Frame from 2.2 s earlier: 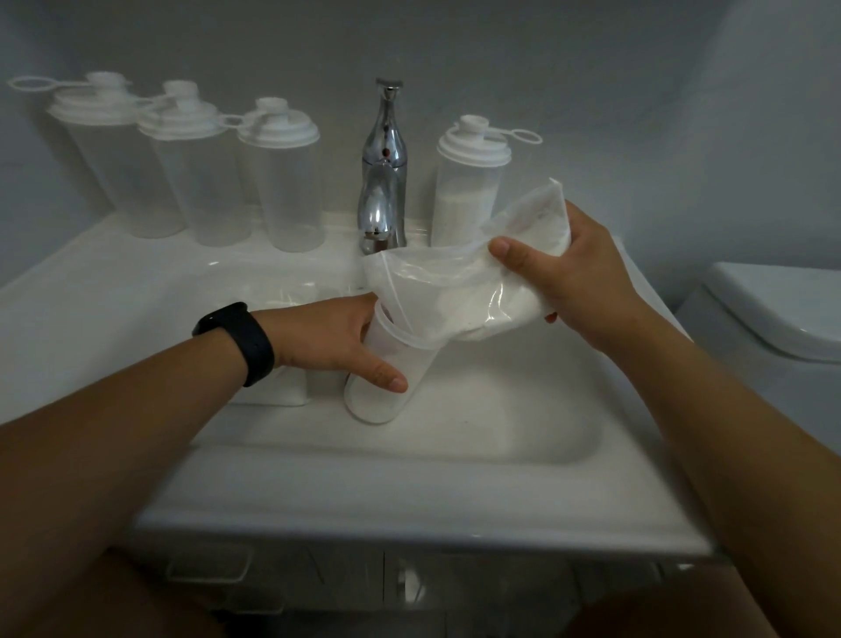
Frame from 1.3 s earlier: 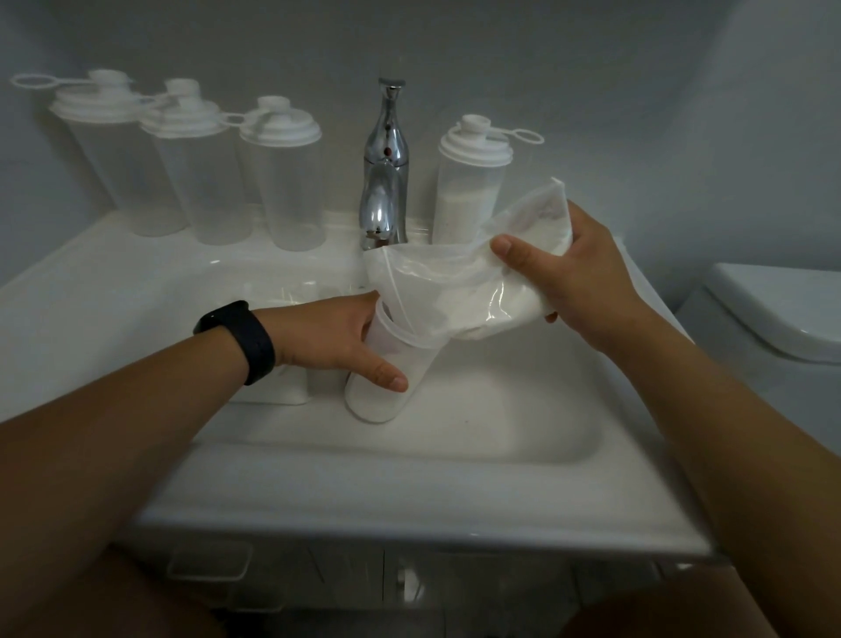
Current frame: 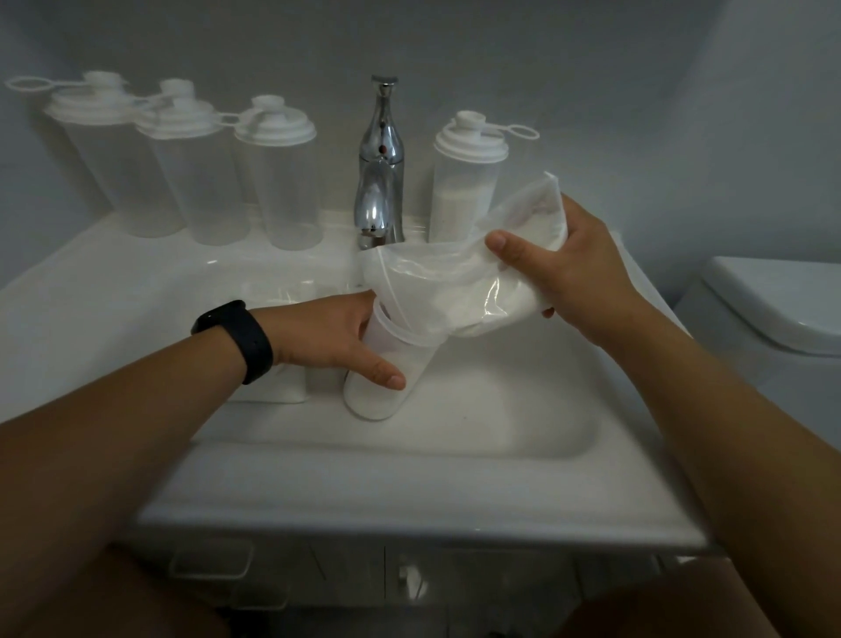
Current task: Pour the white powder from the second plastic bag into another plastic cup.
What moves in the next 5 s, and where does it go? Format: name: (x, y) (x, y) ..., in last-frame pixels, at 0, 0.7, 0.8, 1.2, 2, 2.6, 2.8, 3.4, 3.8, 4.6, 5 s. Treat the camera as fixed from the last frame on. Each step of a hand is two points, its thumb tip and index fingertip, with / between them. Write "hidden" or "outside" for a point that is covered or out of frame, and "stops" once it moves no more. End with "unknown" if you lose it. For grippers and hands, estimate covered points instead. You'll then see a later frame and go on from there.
left hand: (399, 384)/(422, 326) (406, 388)/(412, 336) (402, 387)/(406, 338) (405, 388)/(394, 350) (406, 385)/(394, 347) (405, 387)/(393, 347) (405, 392)/(414, 333) (408, 391)/(386, 360) (405, 386)/(381, 353) (407, 386)/(389, 347) (405, 389)/(390, 355)

